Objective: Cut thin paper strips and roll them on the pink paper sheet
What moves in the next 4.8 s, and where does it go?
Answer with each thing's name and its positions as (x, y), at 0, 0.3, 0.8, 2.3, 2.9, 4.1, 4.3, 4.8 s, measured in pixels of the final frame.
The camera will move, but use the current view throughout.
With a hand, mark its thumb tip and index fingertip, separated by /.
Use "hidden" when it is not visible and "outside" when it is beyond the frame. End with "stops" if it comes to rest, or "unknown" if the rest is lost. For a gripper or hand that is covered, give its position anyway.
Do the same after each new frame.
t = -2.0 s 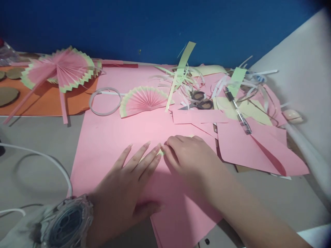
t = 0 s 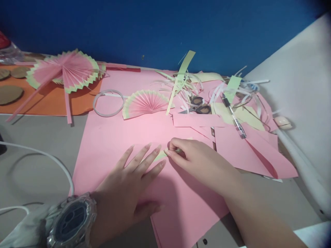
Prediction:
left hand: (161, 201)/(167, 162) (160, 200)/(166, 160) (164, 199)/(166, 158) (159, 199)/(162, 156) (163, 199)/(161, 156) (160, 198)/(162, 156) (160, 199)/(162, 157) (155, 197)/(160, 157)
right hand: (174, 150)/(178, 159) (172, 149)/(179, 159) (171, 148)/(180, 159) (169, 145)/(175, 158) (166, 146)/(168, 153) (174, 145)/(179, 153) (173, 145)/(177, 153) (167, 146)/(174, 155)

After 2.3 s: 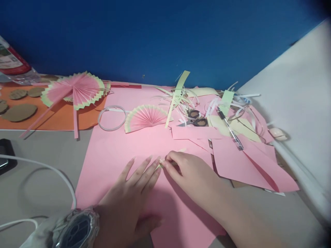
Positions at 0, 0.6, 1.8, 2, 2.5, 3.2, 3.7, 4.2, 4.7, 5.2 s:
left hand: (159, 215)/(162, 169) (164, 215)/(161, 169) (160, 213)/(162, 169) (161, 215)/(162, 170) (156, 213)/(160, 170) (158, 218)/(158, 170) (156, 233)/(161, 168) (157, 216)/(159, 167) (155, 212)/(159, 169) (144, 236)/(149, 182)
right hand: (168, 159)/(174, 171) (166, 160)/(168, 166) (173, 159)/(179, 167) (173, 159)/(177, 166) (167, 159)/(173, 168) stops

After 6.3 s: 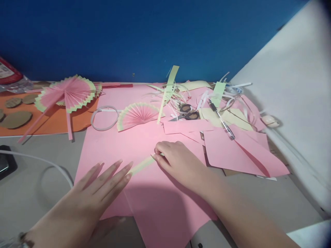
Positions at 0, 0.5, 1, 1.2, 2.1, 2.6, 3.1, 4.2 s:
thin light green paper strip: (144, 164) (153, 155) (154, 157) (155, 156) (157, 154) (157, 156) (157, 155) (160, 153)
large pink paper sheet: (164, 189) (166, 187) (163, 188) (164, 187) (164, 181) stops
left hand: (120, 206)/(133, 176) (159, 198)/(155, 158) (159, 198)/(154, 158) (156, 194)/(157, 160) (152, 193)/(157, 160) (154, 193)/(158, 161) (158, 191)/(159, 159) unknown
right hand: (157, 153)/(164, 161) (158, 152)/(165, 160) (163, 146)/(170, 156) (163, 150)/(170, 157) (165, 152)/(166, 157) (164, 152)/(166, 158) (164, 149)/(166, 154) (166, 147)/(169, 150)

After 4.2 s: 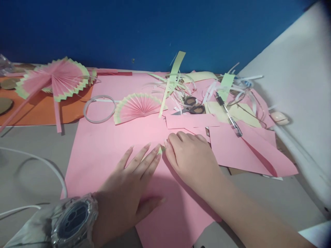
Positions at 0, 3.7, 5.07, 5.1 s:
right hand: (169, 143)/(171, 146) (150, 174)/(138, 175) (172, 143)/(175, 150) (172, 143)/(176, 150)

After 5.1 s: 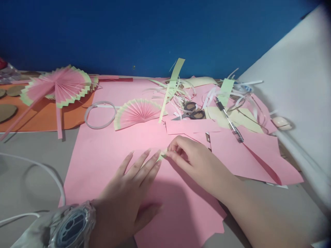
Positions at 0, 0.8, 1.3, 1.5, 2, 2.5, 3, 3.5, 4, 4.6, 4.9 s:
thin light green paper strip: (161, 157) (162, 158) (162, 157) (162, 157) (161, 159) (161, 158) (162, 157) (158, 164) (161, 162) stops
left hand: (156, 201)/(162, 163) (157, 203)/(167, 170) (158, 203)/(166, 170) unknown

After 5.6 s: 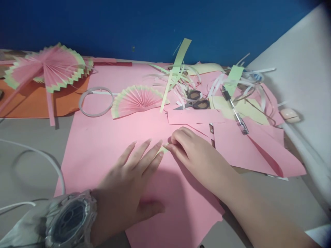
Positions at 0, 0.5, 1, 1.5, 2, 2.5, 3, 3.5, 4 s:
thin light green paper strip: (163, 150) (160, 152) (158, 155) (158, 154) (160, 150) (161, 150) (158, 154) (153, 158) (156, 156)
left hand: (165, 203)/(164, 154) (163, 193)/(158, 163) (164, 199)/(163, 156) (162, 195)/(164, 156) (164, 199)/(163, 156) (163, 198)/(162, 156) (160, 196)/(155, 165) (154, 183)/(150, 145) (156, 183)/(150, 146)
right hand: (172, 142)/(176, 150) (171, 142)/(176, 150) (166, 146)/(170, 153) (167, 148)/(168, 154) (167, 149)/(167, 153) (176, 142)/(175, 144) (170, 143)/(169, 142) (158, 154)/(162, 145) (173, 141)/(171, 139)

